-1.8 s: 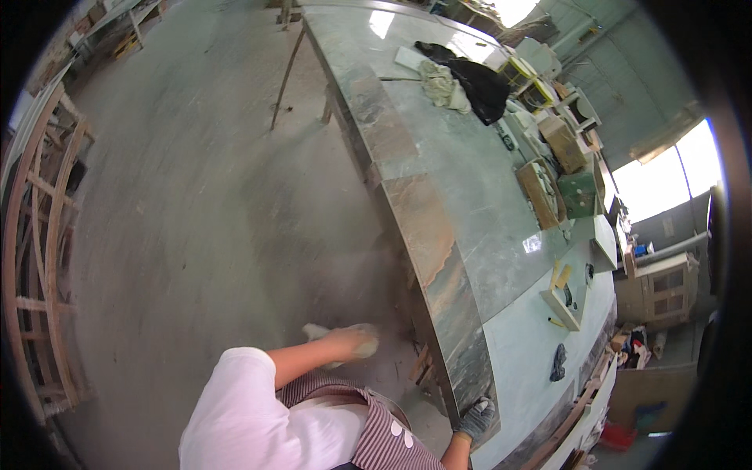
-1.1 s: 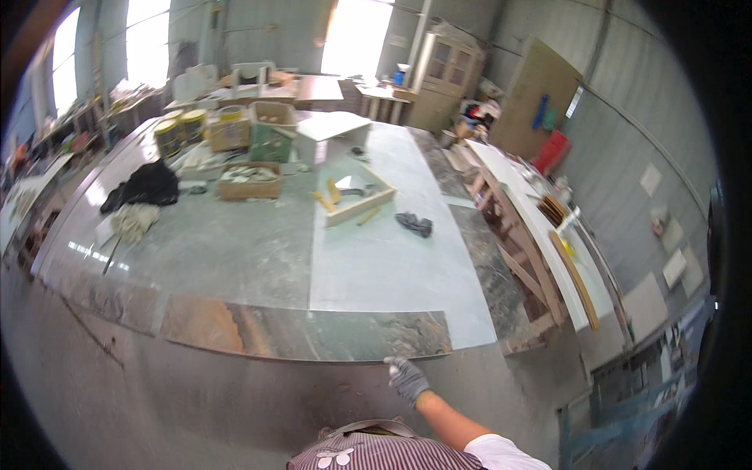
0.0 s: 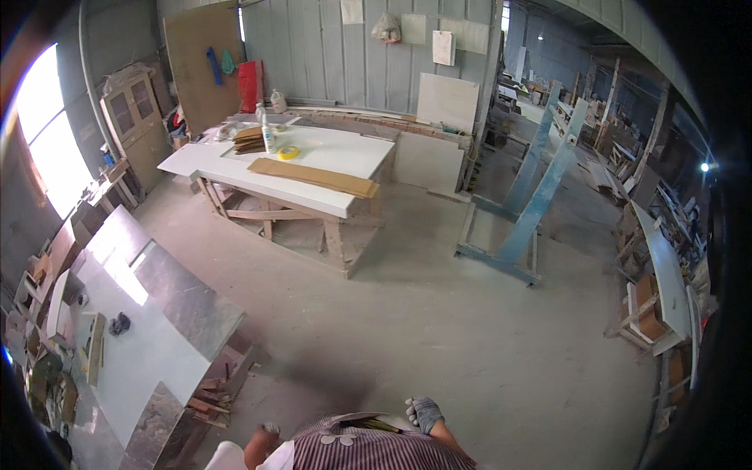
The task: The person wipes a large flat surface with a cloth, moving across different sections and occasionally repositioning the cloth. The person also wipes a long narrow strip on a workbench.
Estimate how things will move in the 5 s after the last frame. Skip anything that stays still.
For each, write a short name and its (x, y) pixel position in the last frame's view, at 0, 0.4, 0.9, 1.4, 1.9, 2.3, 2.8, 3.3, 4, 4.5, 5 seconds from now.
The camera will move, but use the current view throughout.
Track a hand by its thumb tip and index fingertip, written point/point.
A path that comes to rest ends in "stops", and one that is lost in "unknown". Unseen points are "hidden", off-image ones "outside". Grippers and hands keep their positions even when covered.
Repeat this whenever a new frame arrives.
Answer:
white wiping cloth: (271, 429) (318, 358) (427, 245) (410, 154) (360, 116) (399, 142) (361, 140) (336, 138) (304, 136) (319, 131) (324, 142)
left hand: (280, 429)/(264, 424) (327, 361)/(312, 356) (430, 244)/(424, 234) (409, 153)/(400, 150) (366, 120)/(359, 112) (403, 141)/(403, 140) (375, 140)/(366, 135) (347, 140)/(339, 134) (315, 133)/(312, 136) (331, 132)/(325, 127) (339, 140)/(331, 138)
right hand: (412, 399)/(406, 401) (458, 377)/(454, 380) (466, 297)/(463, 303) (482, 257)/(484, 260) (452, 186)/(453, 188) (452, 179)/(454, 179) (407, 158)/(408, 158) (398, 155)/(401, 156) (385, 148)/(387, 150) (352, 143)/(354, 145) (304, 130)/(304, 134)

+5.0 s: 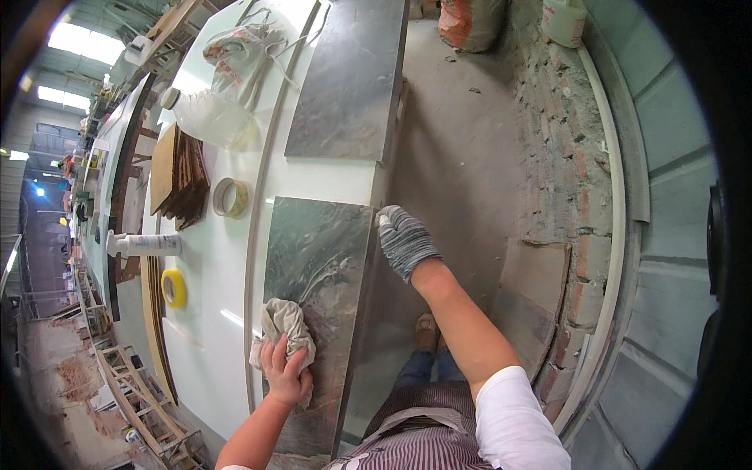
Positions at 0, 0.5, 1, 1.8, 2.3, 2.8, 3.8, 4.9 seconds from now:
small scraper blade: (381, 214) (379, 211) (380, 209) (379, 223) (380, 236) (377, 260) (368, 314) (367, 308)
right hand: (382, 216)/(380, 216) (381, 211)/(382, 214) (382, 214)/(390, 217) (380, 224)/(389, 229) (378, 237)/(386, 239) (375, 263)/(381, 263) (366, 319)/(373, 319) (365, 313)/(374, 313)

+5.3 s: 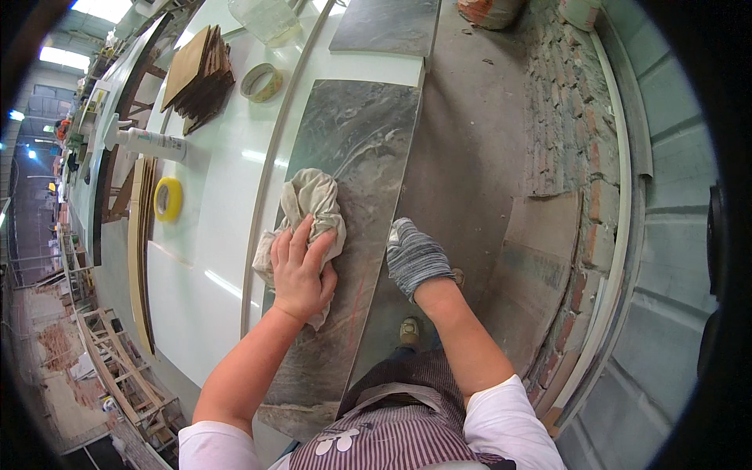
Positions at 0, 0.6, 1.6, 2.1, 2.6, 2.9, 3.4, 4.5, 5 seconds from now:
white wiping cloth: (309, 213) (308, 208) (290, 327) stops
small scraper blade: (392, 229) (372, 301) (375, 309) (360, 353) (358, 356) (355, 366) (350, 385) (336, 428) (333, 428)
left hand: (320, 268)/(328, 233) (322, 260)/(329, 227) (303, 371)/(309, 351) (303, 369)/(309, 349) (303, 362)/(307, 343) (304, 361)/(308, 343) (304, 359)/(309, 341) (310, 352)/(311, 337) (307, 348)/(309, 334)
right hand: (392, 234)/(398, 238) (369, 314)/(375, 314) (373, 313)/(380, 312) (358, 357)/(364, 353) (355, 359)/(361, 357) (354, 369)/(360, 364) (348, 390)/(354, 385) (334, 433)/(337, 430) (329, 437)/(333, 434)

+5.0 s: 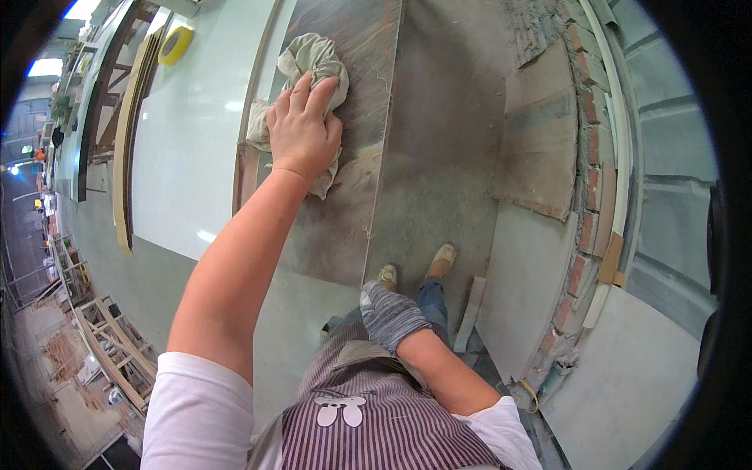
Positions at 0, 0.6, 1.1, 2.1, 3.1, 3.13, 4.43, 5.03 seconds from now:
white wiping cloth: (308, 78) (308, 76) (309, 75) (308, 74) (341, 239) (333, 222) outside outside
small scraper blade: (364, 291) (374, 239) (374, 233) hidden hidden hidden hidden hidden
right hand: (360, 306)/(364, 305) (376, 242)/(378, 234) (374, 234)/(378, 231) (357, 282)/(360, 276) (419, 322)/(420, 321) (424, 320)/(426, 320) (534, 89)/(530, 99) (516, 5)/(516, 15)

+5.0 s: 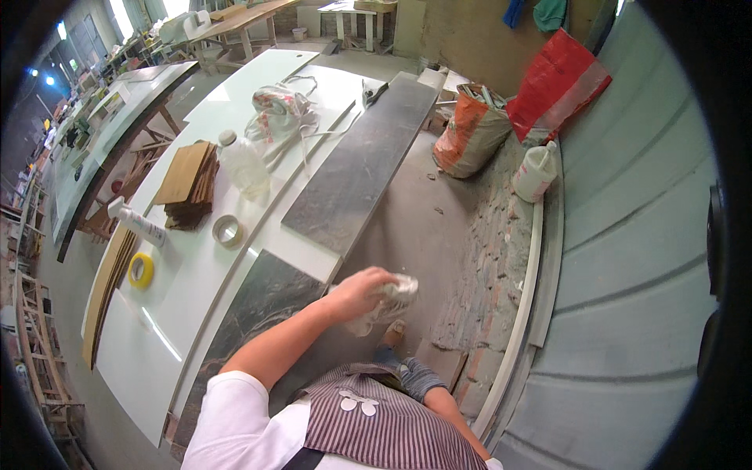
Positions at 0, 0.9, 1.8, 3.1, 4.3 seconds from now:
white wiping cloth: (385, 301) (347, 169) (358, 144) (361, 135) (322, 183)
small scraper blade: hidden hidden (437, 118) (417, 148) hidden
left hand: (377, 301)/(394, 282) (373, 200)/(360, 170) (372, 173)/(372, 150) (371, 163)/(373, 142) (337, 214)/(335, 191)
right hand: (401, 365)/(403, 364) (434, 253)/(432, 255) (435, 121)/(437, 123) (418, 144)/(419, 151) (369, 250)/(370, 254)

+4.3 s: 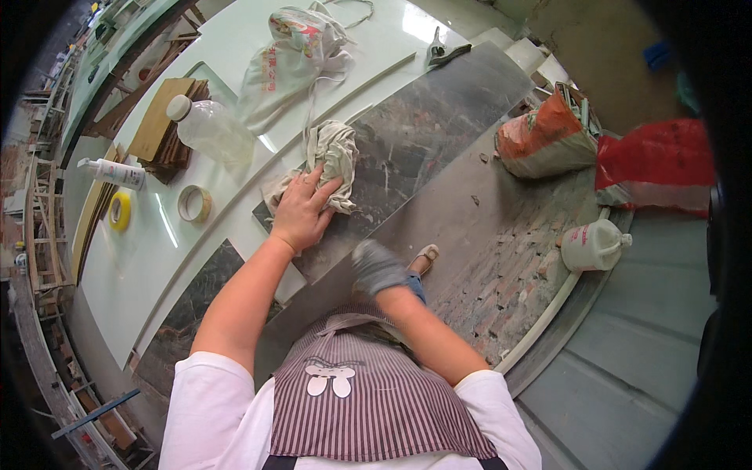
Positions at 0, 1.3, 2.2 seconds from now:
white wiping cloth: (325, 162) (511, 81) (403, 116)
left hand: (331, 209)/(338, 180) (508, 107)/(518, 102) (394, 146)/(404, 123)
right hand: (359, 257)/(360, 260) (470, 281)/(468, 290) (516, 103)/(510, 106)

